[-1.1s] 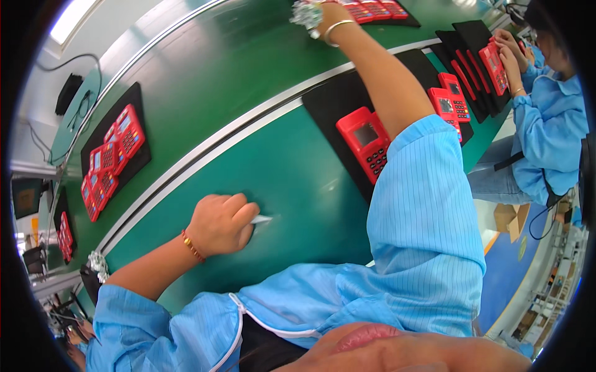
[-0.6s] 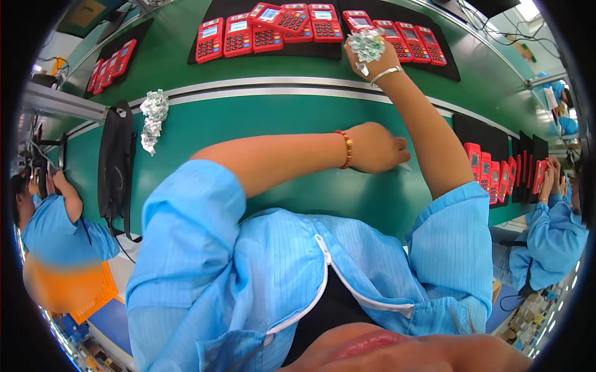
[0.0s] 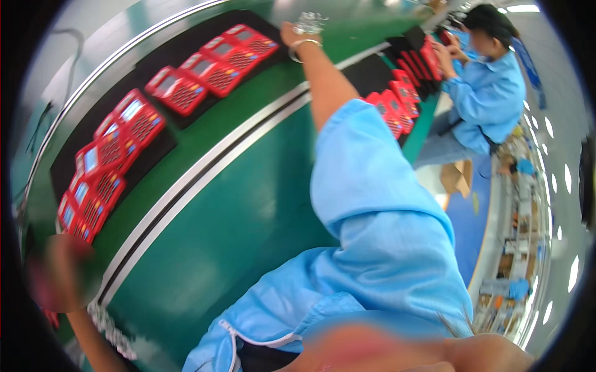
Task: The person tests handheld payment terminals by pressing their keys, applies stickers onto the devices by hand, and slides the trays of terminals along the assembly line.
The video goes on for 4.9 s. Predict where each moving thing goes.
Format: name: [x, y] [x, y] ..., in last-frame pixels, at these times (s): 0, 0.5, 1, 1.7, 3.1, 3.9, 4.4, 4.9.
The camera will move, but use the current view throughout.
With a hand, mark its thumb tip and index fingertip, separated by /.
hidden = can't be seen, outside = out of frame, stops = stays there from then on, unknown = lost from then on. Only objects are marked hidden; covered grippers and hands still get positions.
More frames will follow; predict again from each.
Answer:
black tray with four red payment terminals: [212, 67] [215, 74] [225, 86] [242, 168] [275, 113] [210, 283] stops
red payment terminal: [101, 153] [101, 153] [72, 167] hidden hidden hidden hidden hidden
left hand: [60, 214]/[68, 210] [45, 217]/[45, 210] [85, 123]/[73, 129] [94, 117]/[80, 122] [238, 256]/[238, 228] outside outside outside
right hand: [299, 15]/[313, 14] [280, 28]/[291, 23] [302, 62]/[320, 53] [308, 94]/[317, 70] [331, 90]/[325, 75] [150, 360]/[121, 349] [141, 357]/[132, 367] [126, 357]/[118, 366]

